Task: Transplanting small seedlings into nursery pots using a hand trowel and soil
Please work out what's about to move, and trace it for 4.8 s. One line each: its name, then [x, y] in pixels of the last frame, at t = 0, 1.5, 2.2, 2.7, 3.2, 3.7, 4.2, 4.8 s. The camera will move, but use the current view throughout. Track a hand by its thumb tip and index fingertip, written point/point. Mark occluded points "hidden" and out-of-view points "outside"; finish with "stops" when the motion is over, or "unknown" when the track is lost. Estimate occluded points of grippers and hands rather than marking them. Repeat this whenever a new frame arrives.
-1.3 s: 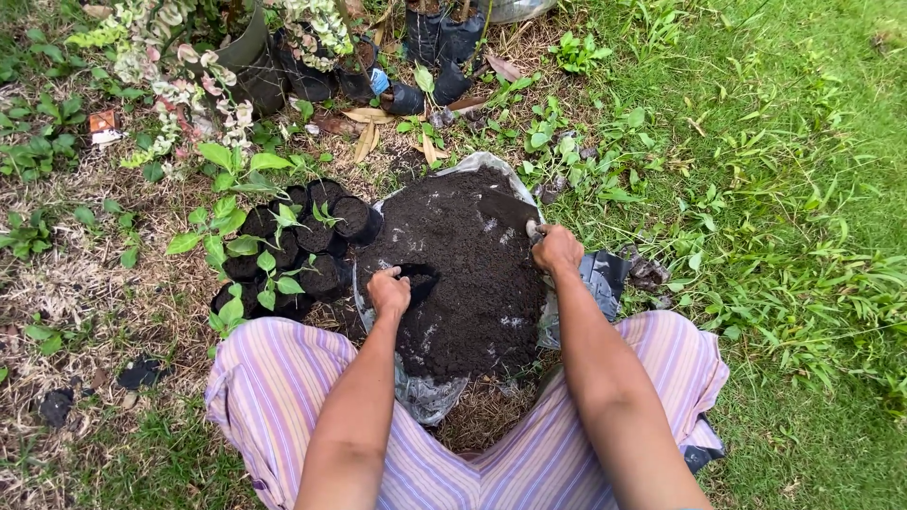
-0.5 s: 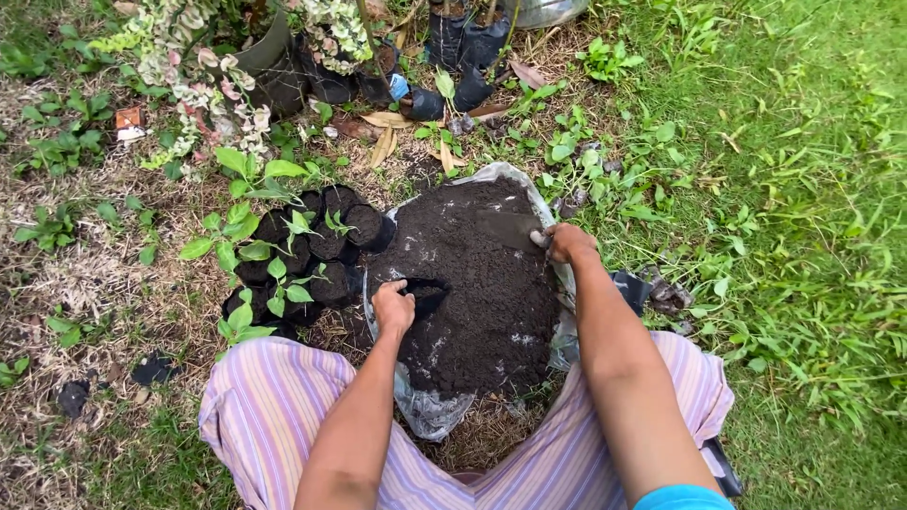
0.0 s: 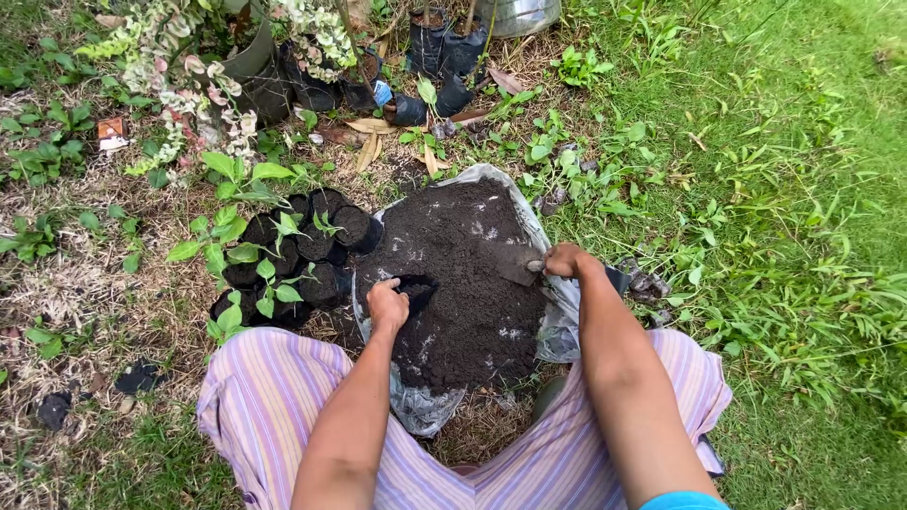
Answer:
metal hand trowel: [522, 264] [460, 278] [439, 264] [437, 261] [483, 220] [486, 207] [484, 213] [507, 247]
right hand: [547, 272]/[545, 270] [487, 280]/[493, 265] [470, 272]/[466, 253] [484, 268]/[470, 255] [512, 242]/[510, 222] [513, 239]/[510, 214] [516, 240]/[509, 221] [537, 261]/[526, 243]

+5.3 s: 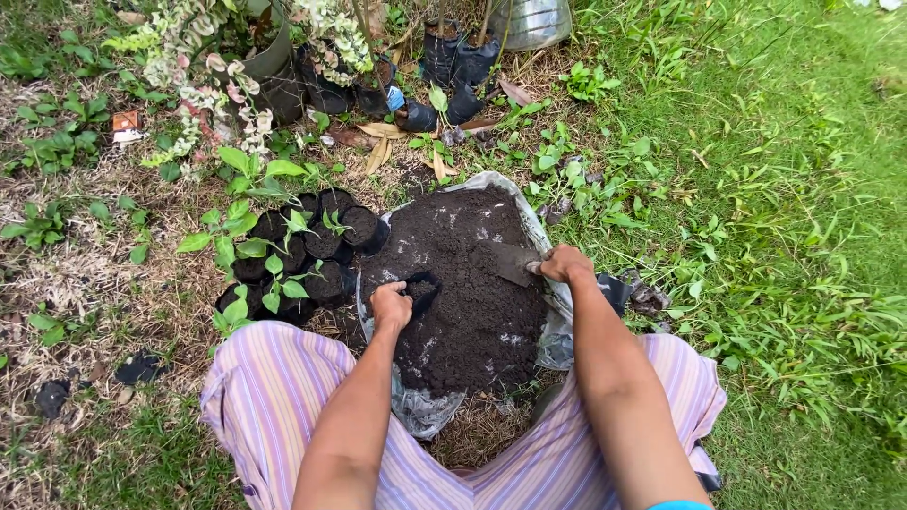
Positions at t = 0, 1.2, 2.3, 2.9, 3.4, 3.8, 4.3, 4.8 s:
metal hand trowel: [522, 265] [461, 269] [451, 269] [496, 226] [493, 218] [485, 220] [501, 242] [521, 268]
right hand: [529, 267]/[544, 262] [491, 279]/[491, 261] [495, 278]/[484, 267] [526, 249]/[520, 231] [531, 242]/[517, 227] [520, 246]/[508, 226] [537, 249]/[524, 242] [545, 269]/[553, 274]

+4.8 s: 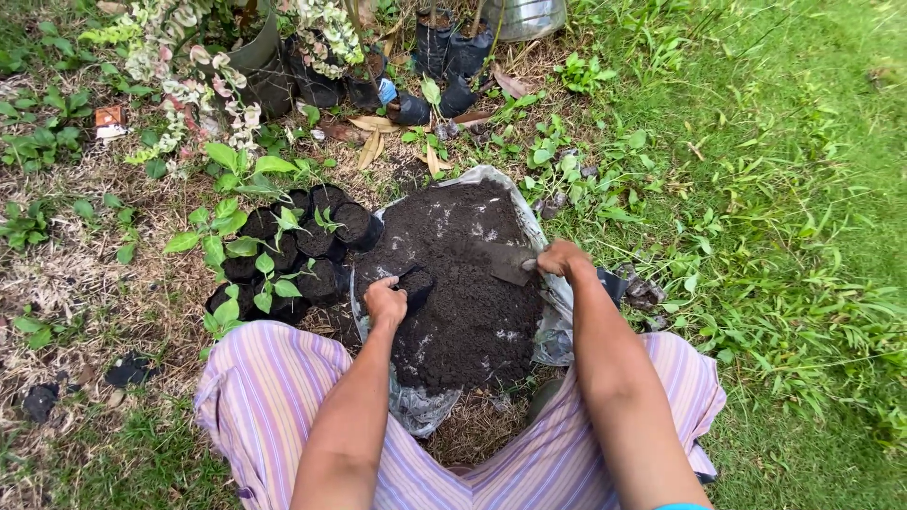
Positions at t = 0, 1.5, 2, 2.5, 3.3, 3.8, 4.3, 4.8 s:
metal hand trowel: [516, 264] [435, 263] [448, 254] [444, 259] [468, 242] [519, 236] [521, 263] [521, 277]
right hand: [540, 264]/[548, 268] [469, 277]/[462, 256] [495, 260]/[481, 250] [467, 268]/[475, 258] [493, 260]/[497, 241] [535, 265]/[546, 244] [540, 276]/[555, 267] [542, 280]/[550, 280]

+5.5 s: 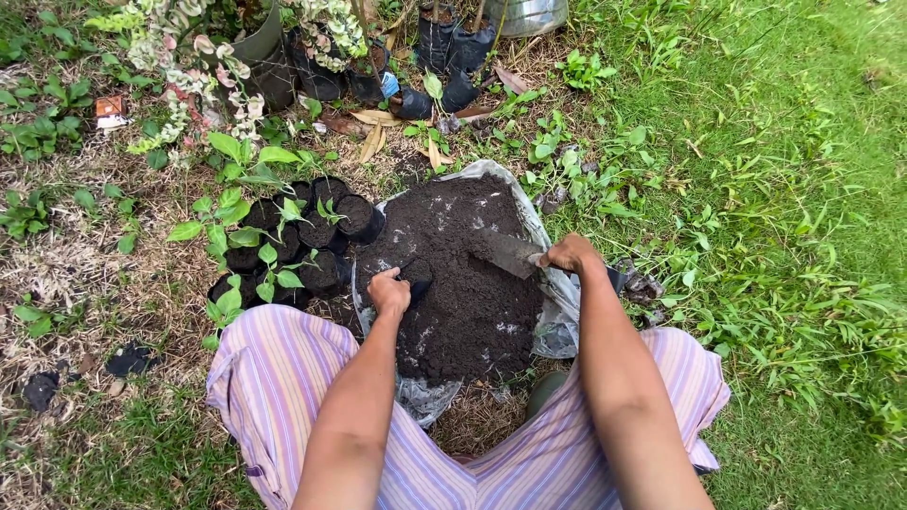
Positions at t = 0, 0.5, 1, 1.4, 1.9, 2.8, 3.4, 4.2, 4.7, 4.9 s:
metal hand trowel: [519, 256] [479, 255] [450, 257] [449, 245] [443, 260] [457, 244] [509, 222] [509, 246] [521, 264] [518, 260]
right hand: [539, 264]/[551, 258] [503, 262]/[513, 255] [480, 270]/[481, 253] [488, 258]/[483, 244] [468, 274]/[475, 264] [487, 260]/[488, 244] [539, 251]/[535, 231] [540, 260]/[532, 247] [549, 271]/[545, 263] [545, 270]/[545, 258]

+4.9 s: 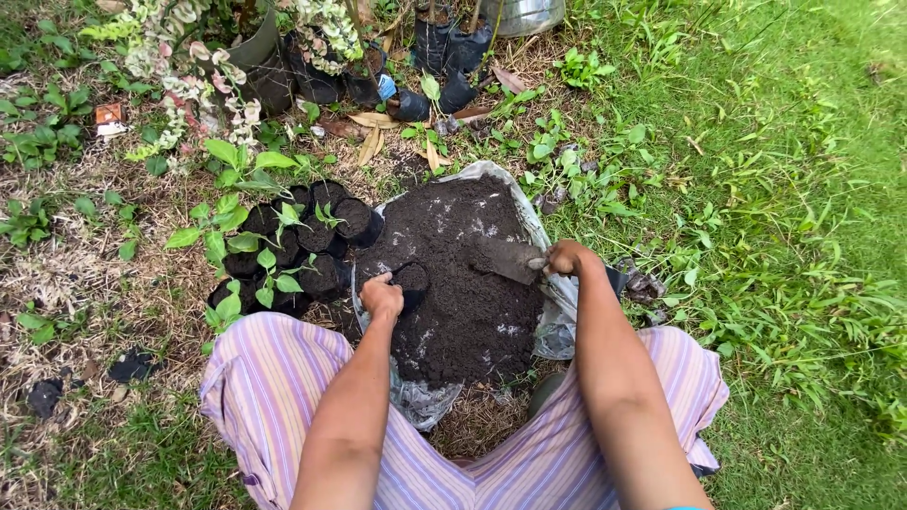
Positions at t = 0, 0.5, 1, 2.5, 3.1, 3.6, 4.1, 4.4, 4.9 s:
metal hand trowel: [517, 262] [500, 253] [451, 259] [435, 265] [430, 268] [453, 239] [510, 241] [515, 249] [513, 253]
left hand: [396, 287]/[389, 274] [396, 288]/[390, 273] [395, 285]/[388, 272] [387, 290]/[381, 283] stops
right hand: [544, 272]/[545, 260] [529, 260]/[524, 260] [482, 272]/[477, 257] [483, 262]/[467, 260] [477, 265]/[460, 261] [491, 256]/[482, 237] [525, 264]/[528, 245] [525, 273]/[533, 257] [538, 281]/[533, 266]

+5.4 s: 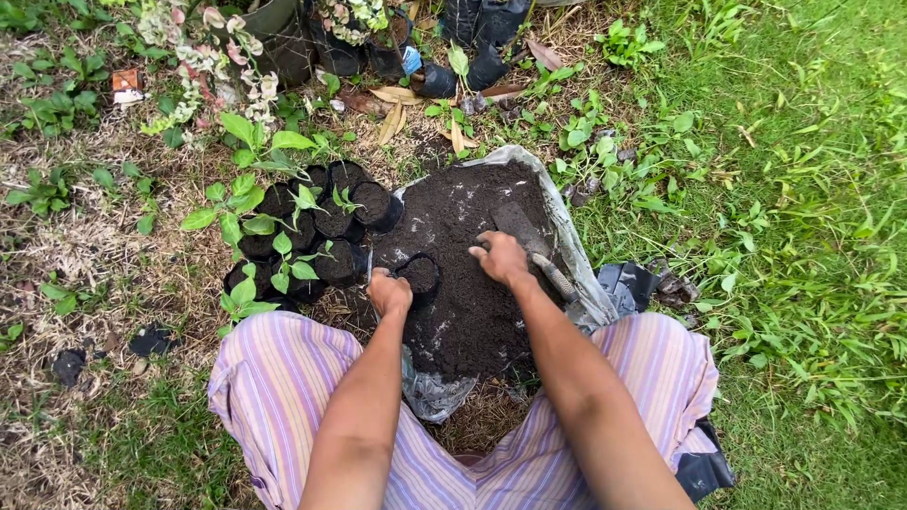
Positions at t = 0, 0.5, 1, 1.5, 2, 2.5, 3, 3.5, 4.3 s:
left hand: [402, 280]/[386, 273] [403, 282]/[392, 276] [387, 272]/[395, 275] [383, 271]/[382, 275] [405, 282]/[396, 278] [411, 292]/[410, 285] [399, 287]/[397, 280] [402, 272]/[396, 276] [450, 236]/[447, 245]
right hand: [469, 252]/[476, 241] [421, 269]/[441, 248] [431, 268]/[433, 267] [433, 265]/[435, 263] [448, 277]/[442, 270] [440, 281]/[436, 284] [451, 279]/[452, 275] [453, 261]/[460, 268] [521, 219]/[527, 218]

